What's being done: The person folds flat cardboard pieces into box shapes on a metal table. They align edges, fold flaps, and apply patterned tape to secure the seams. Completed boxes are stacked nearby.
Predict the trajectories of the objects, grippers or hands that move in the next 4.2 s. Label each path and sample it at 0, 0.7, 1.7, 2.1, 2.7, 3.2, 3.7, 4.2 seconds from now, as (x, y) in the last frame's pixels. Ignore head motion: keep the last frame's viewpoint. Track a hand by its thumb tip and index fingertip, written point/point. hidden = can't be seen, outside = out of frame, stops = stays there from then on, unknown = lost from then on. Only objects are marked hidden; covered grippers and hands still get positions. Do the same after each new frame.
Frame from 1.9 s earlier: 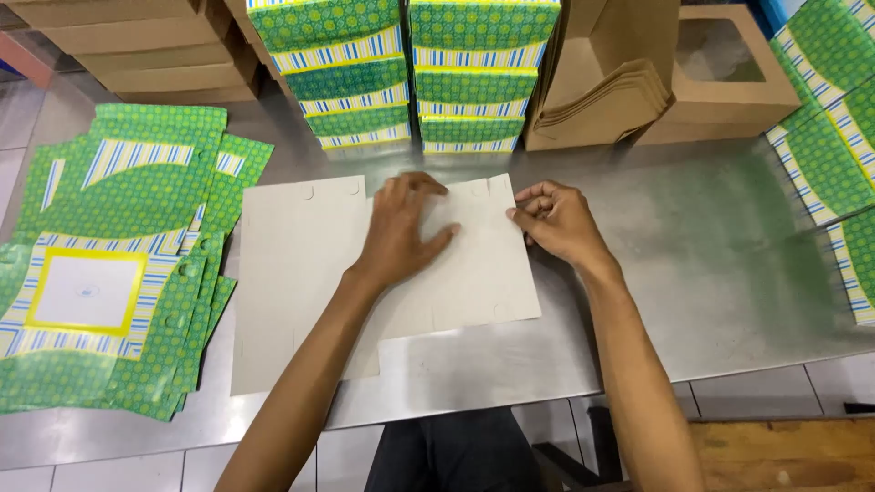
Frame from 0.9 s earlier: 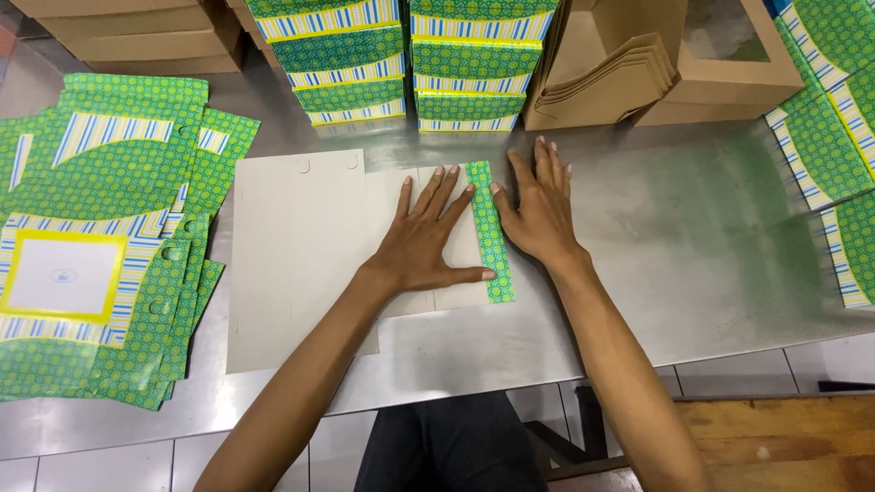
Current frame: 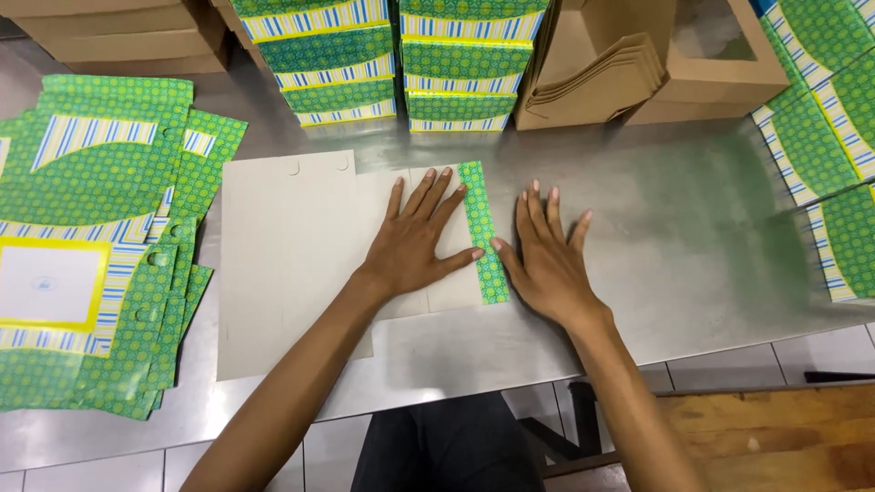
left hand: (484, 253)/(466, 191) (483, 253)/(466, 191) (483, 255)/(467, 190) (483, 254)/(467, 191) (483, 254)/(467, 191) (483, 255)/(464, 189) (458, 230)/(439, 163) (383, 365)/(354, 278)
right hand: (493, 239)/(521, 199) (488, 231)/(515, 189) (481, 211)/(506, 175) (495, 268)/(518, 225) (490, 243)/(521, 201) (474, 184)/(503, 149) (498, 253)/(465, 237) (517, 234)/(523, 232)

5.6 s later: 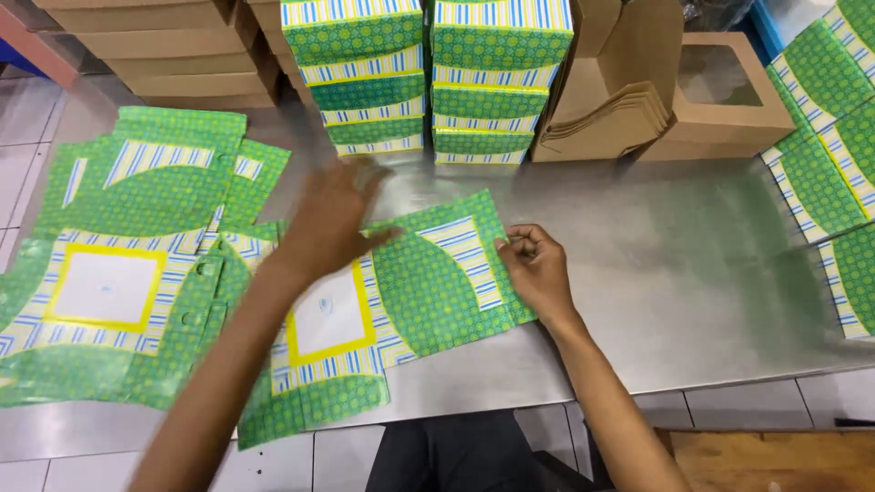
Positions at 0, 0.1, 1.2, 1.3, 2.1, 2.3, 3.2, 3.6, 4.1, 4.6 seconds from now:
green patterned cardboard box blank: (372, 298) (374, 300) (390, 268) stops
left hand: (393, 235)/(391, 169) (453, 276)/(446, 197) (505, 289)/(497, 236) (504, 290)/(497, 238) (503, 291)/(493, 235) (501, 291)/(491, 234) (501, 291)/(492, 234) (501, 291)/(491, 235) (501, 291)/(491, 234) (503, 290)/(491, 228)
right hand: (499, 242)/(505, 236) (500, 246)/(506, 239) (507, 264)/(508, 237) (509, 267)/(528, 229) (508, 230)/(539, 197) (504, 210)/(537, 183) (510, 274)/(537, 237) (504, 229)/(532, 200) (505, 230)/(531, 200) (514, 295)/(535, 251)

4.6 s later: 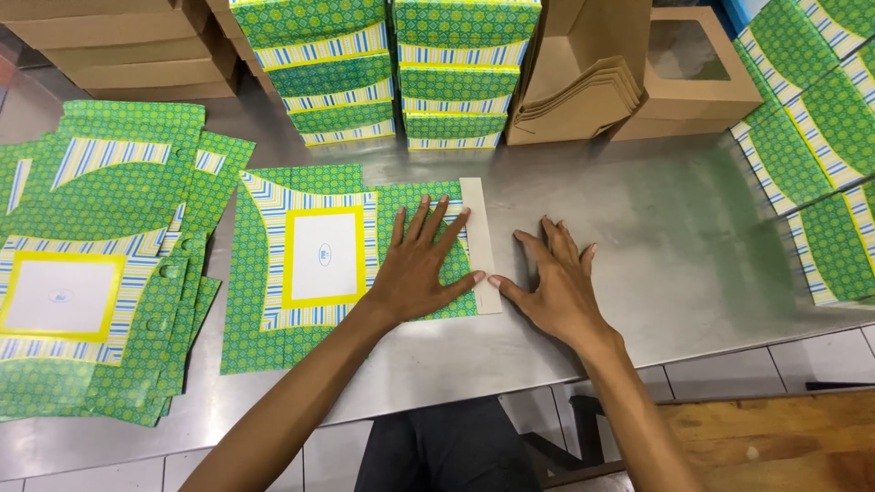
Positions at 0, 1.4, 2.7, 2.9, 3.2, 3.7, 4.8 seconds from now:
green patterned cardboard box blank: (365, 258) (373, 264) (416, 220) (417, 226) (413, 237) stops
left hand: (485, 276)/(469, 214) (411, 348)/(442, 350) (445, 294)/(455, 264) (435, 312)/(445, 283) (458, 334)/(441, 277) (473, 337)/(445, 282) (462, 338)/(444, 281)
right hand: (496, 281)/(515, 235) (504, 237)/(504, 230) (389, 340)/(402, 306) (420, 347)/(410, 334) (509, 350)/(495, 335) (478, 346)/(468, 330) (472, 336)/(477, 287)

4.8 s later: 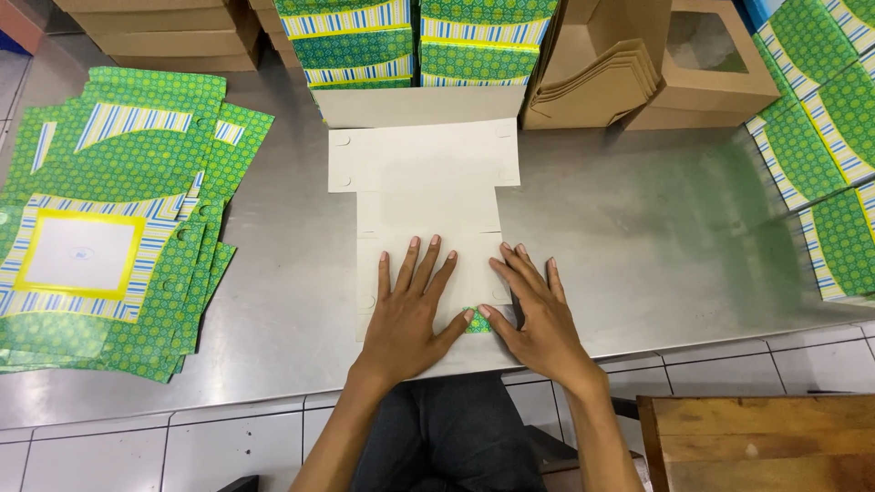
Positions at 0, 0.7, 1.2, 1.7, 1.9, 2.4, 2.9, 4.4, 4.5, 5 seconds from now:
left hand: (472, 312)/(456, 257) (473, 312)/(457, 257) (474, 313)/(456, 257) (473, 313)/(456, 258) (473, 313)/(456, 258) (431, 296)/(432, 260) (374, 363)/(355, 334) (380, 349)/(371, 310) (376, 340)/(380, 312) (388, 319)/(406, 277)
right hand: (481, 311)/(488, 264) (484, 317)/(494, 256) (478, 299)/(491, 260) (491, 331)/(488, 264) (490, 328)/(489, 264) (476, 303)/(483, 264) (413, 319)/(425, 264) (398, 326)/(423, 263) stops

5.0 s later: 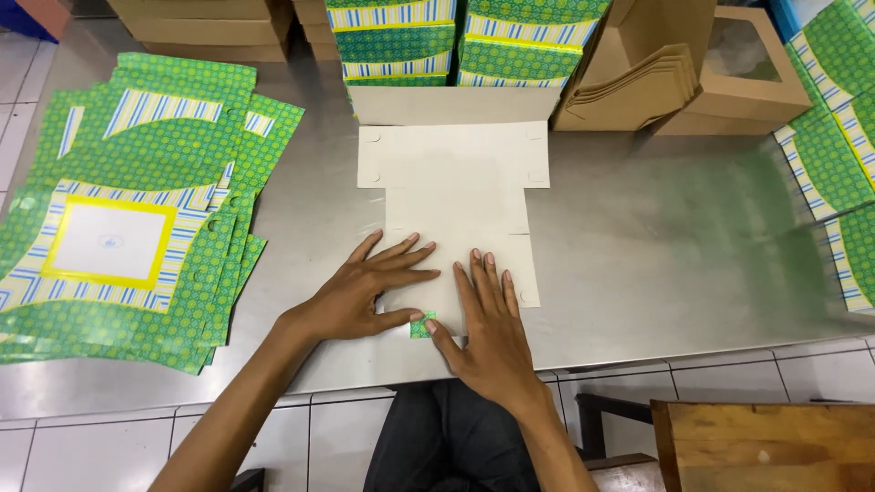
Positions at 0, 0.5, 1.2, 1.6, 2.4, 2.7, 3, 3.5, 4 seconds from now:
left hand: (423, 317)/(441, 276) (417, 336)/(440, 274) (417, 324)/(439, 274) (416, 342)/(441, 275) (419, 326)/(443, 284) (414, 346)/(436, 309) (399, 345)/(421, 321) (408, 318)/(393, 313) (447, 338)/(426, 311)
right hand: (425, 324)/(454, 267) (430, 324)/(456, 259) (431, 325)/(456, 261) (431, 325)/(455, 260) (451, 314)/(452, 271) (537, 324)/(488, 298) (532, 341)/(510, 325) (525, 324)/(531, 326) (497, 313)/(517, 313)

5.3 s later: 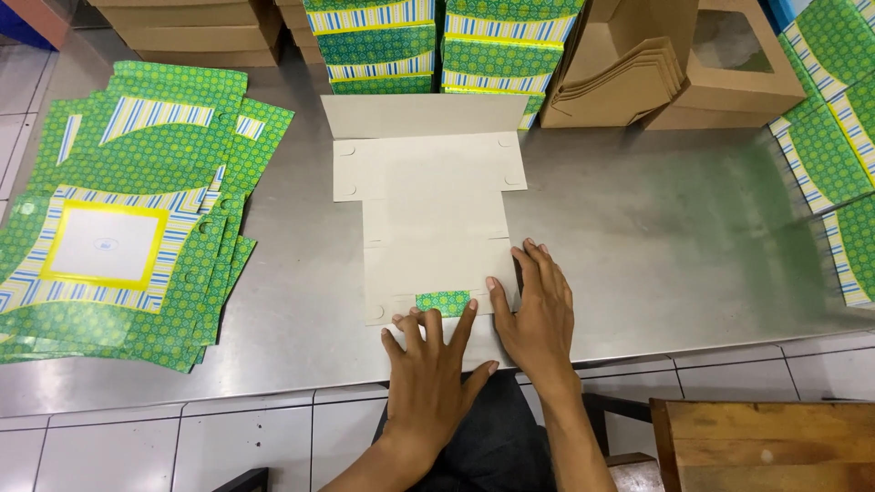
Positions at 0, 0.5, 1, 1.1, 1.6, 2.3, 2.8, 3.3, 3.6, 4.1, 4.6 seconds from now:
left hand: (495, 363)/(471, 299) (494, 362)/(469, 298) (495, 363)/(470, 299) (495, 363)/(470, 299) (495, 363)/(469, 299) (408, 358)/(405, 311) (390, 296)/(398, 261) (395, 315)/(401, 258) (388, 288)/(399, 260) (400, 307)/(401, 259) (398, 309)/(402, 261)
right hand: (493, 282)/(514, 250) (495, 306)/(506, 250) (489, 289)/(507, 247) (488, 285)/(508, 250) (492, 304)/(497, 253) (412, 310)/(431, 251) stops

